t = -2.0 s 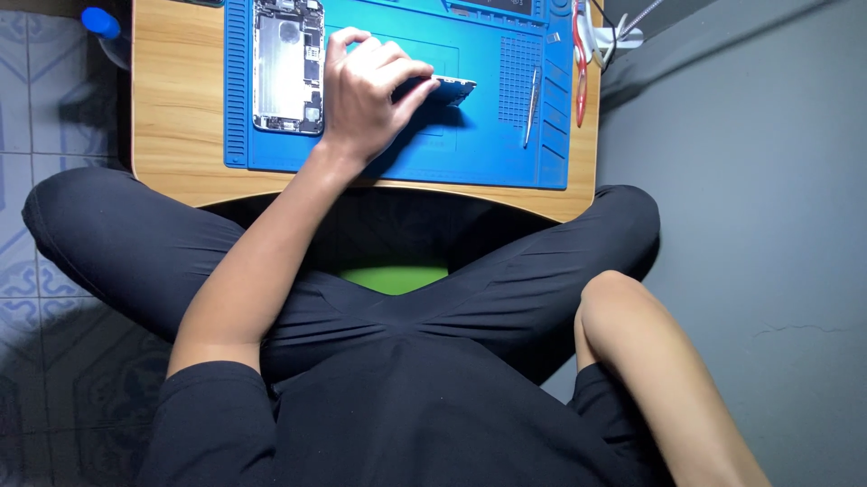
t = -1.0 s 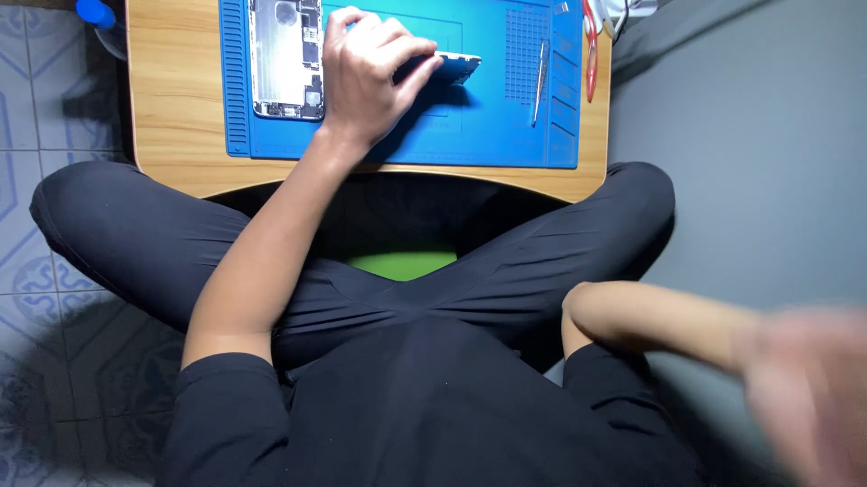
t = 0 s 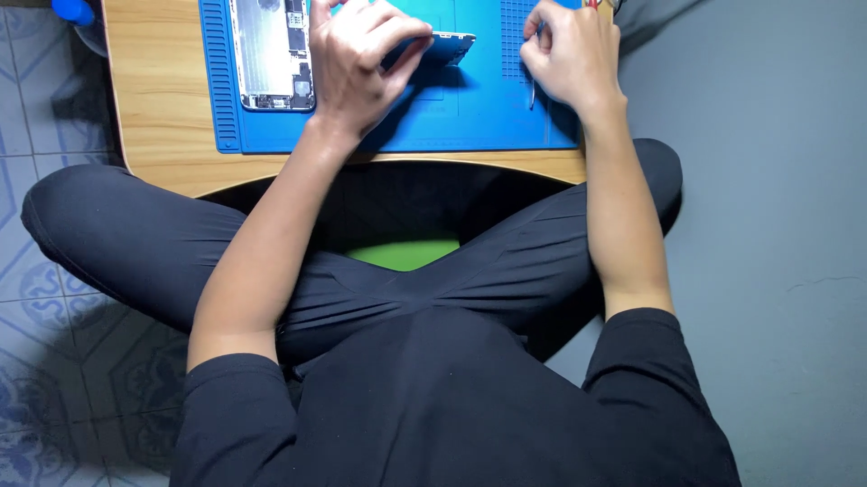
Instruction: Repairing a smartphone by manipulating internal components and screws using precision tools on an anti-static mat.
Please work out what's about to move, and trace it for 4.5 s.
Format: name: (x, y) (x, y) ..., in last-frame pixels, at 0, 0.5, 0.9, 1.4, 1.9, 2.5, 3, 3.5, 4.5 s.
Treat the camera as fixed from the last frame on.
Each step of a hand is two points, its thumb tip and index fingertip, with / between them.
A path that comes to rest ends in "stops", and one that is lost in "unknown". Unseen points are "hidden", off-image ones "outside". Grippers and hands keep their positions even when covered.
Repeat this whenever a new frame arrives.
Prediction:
metal tweezers: (535, 70) (518, 50) (532, 26) outside hidden hidden outside outside outside
right hand: (536, 36)/(533, 34) (534, 33)/(537, 22) (533, 4)/(541, 3) outside outside outside outside outside outside/(516, 2)

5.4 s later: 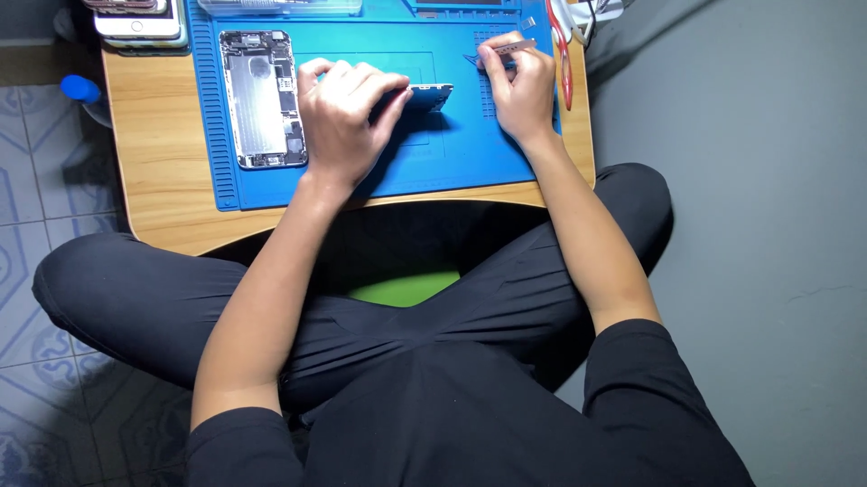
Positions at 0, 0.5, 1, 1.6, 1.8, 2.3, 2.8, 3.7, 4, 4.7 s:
metal tweezers: (507, 49) (515, 44) (511, 43) (511, 43) (512, 43) (483, 80) (465, 98) (474, 96) (472, 97) (525, 55)
right hand: (484, 45)/(479, 51) (488, 42)/(487, 47) (487, 41)/(485, 46) (486, 39)/(484, 45) (485, 41)/(484, 45) (455, 76)/(456, 71) (432, 99)/(435, 89) (435, 99)/(436, 89) (434, 98)/(436, 89) (498, 47)/(498, 42)

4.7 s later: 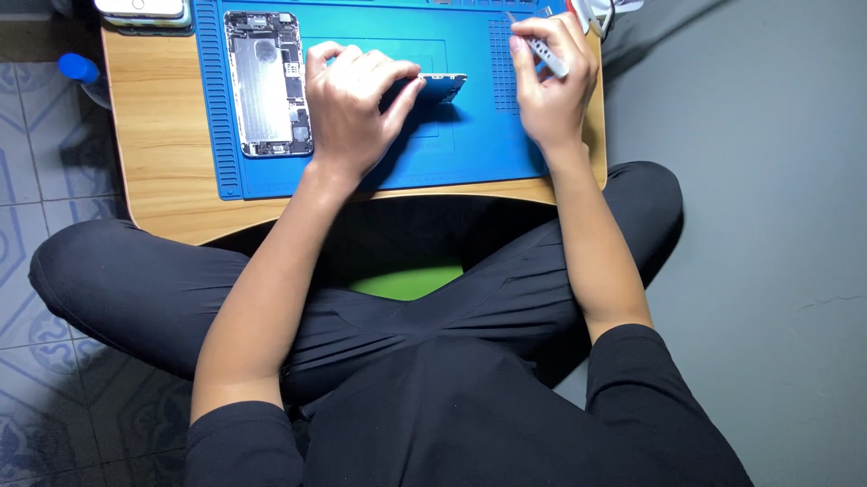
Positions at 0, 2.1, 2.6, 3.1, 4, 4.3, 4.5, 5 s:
metal tweezers: (539, 47) (529, 68) stops
blue precision screwdriver: hidden hidden outside (490, 22) (457, 30) (450, 35) stops

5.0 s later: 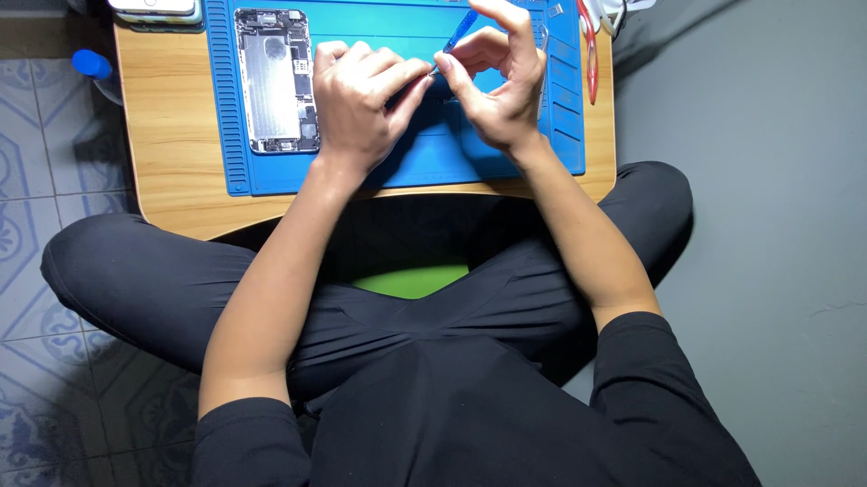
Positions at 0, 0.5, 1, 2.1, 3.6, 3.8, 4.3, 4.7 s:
blue precision screwdriver: (458, 34) (450, 38) (444, 39) stops
right hand: (438, 58)/(475, 3) (436, 60)/(462, 12) (432, 52)/(446, 18) (430, 44)/(430, 25) (432, 34)/(436, 21) (427, 40)/(435, 21) (419, 41)/(430, 23) (420, 46)/(433, 29)

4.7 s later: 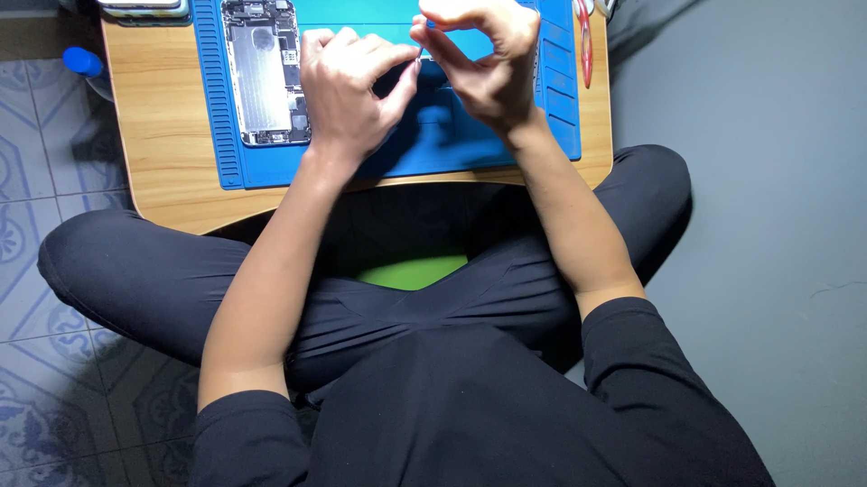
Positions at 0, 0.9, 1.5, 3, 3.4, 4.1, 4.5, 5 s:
phone screen assembly: (413, 69) (414, 68) (413, 68) (414, 67) (394, 58) stops
blue precision screwdriver: (428, 26) (427, 26) (428, 25) (493, 51) (498, 40) hidden hidden (394, 33)
left hand: (413, 56)/(415, 50) (413, 54)/(415, 48) (413, 55)/(415, 48) (412, 51)/(412, 48) (370, 43)/(364, 35) (369, 40)/(369, 37) (384, 51)/(374, 46) (388, 53)/(378, 56)
right hand: (410, 33)/(422, 14) (409, 34)/(423, 16) (409, 32)/(425, 16) (449, 58)/(458, 49) (454, 49)/(461, 37) (503, 12)/(511, 36) (490, 18)/(503, 30) (394, 35)/(410, 21)

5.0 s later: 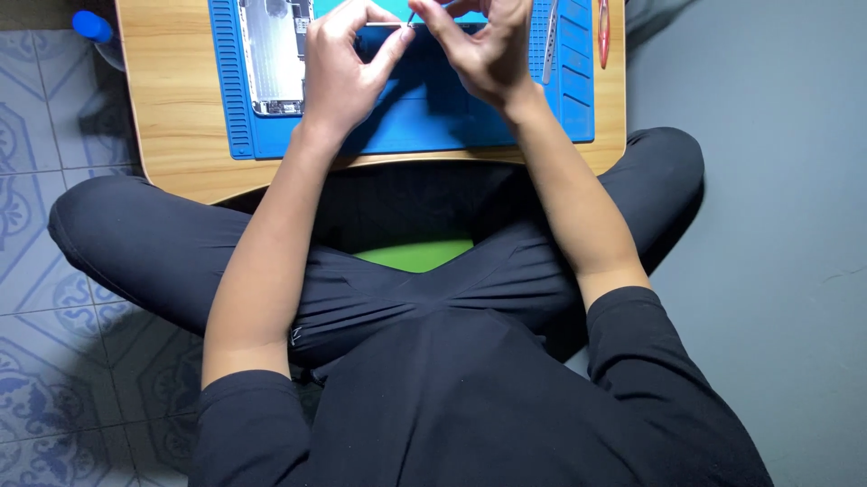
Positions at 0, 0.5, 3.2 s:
phone screen assembly: (417, 35) (416, 36) (434, 63)
left hand: (408, 28)/(398, 31) (409, 26)/(397, 33) (407, 54)/(401, 46)
right hand: (416, 9)/outside (406, 10)/outside outside

